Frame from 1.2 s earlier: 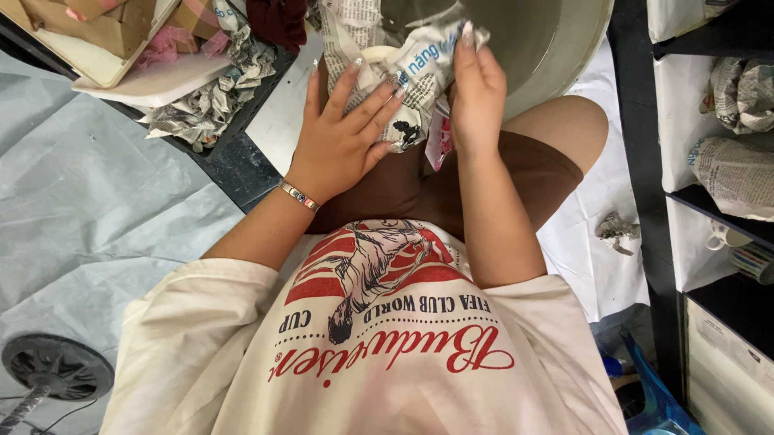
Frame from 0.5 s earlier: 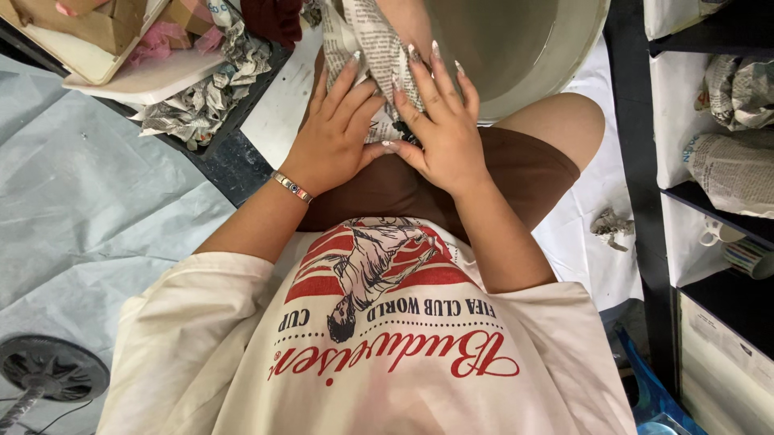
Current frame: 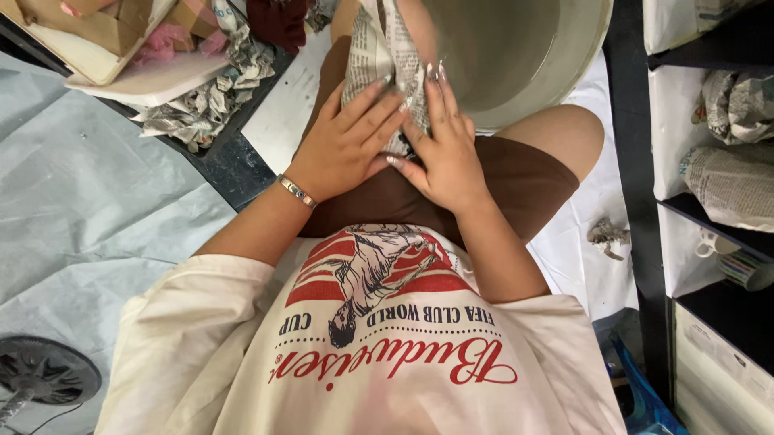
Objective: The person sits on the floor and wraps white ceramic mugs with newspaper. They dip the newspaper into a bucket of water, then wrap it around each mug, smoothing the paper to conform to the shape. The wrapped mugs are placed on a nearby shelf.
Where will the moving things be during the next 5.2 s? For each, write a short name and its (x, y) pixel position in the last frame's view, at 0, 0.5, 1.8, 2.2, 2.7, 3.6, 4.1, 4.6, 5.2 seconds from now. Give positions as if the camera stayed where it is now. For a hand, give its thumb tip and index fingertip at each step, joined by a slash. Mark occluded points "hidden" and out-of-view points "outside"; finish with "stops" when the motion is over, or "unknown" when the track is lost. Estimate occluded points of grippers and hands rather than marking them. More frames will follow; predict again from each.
newspaper-wrapped white mug: (387, 87) (392, 86) (397, 107) (388, 109) (390, 107) (395, 150) (412, 146) (410, 132) (387, 131)
left hand: (391, 157)/(405, 108) (399, 155)/(410, 105) (393, 157)/(397, 143) (378, 158)/(382, 157) (384, 171)/(380, 117) (369, 90)/(388, 101) (374, 91)/(394, 103) (370, 78)/(387, 110) (344, 69)/(349, 118)
right hand: (396, 161)/(404, 120) (427, 55)/outside (406, 180)/(388, 111) (411, 165)/(376, 120) (405, 157)/(377, 132) (402, 156)/(406, 126) (464, 120)/(432, 118) (460, 105)/(436, 102) (431, 93)/(418, 103)

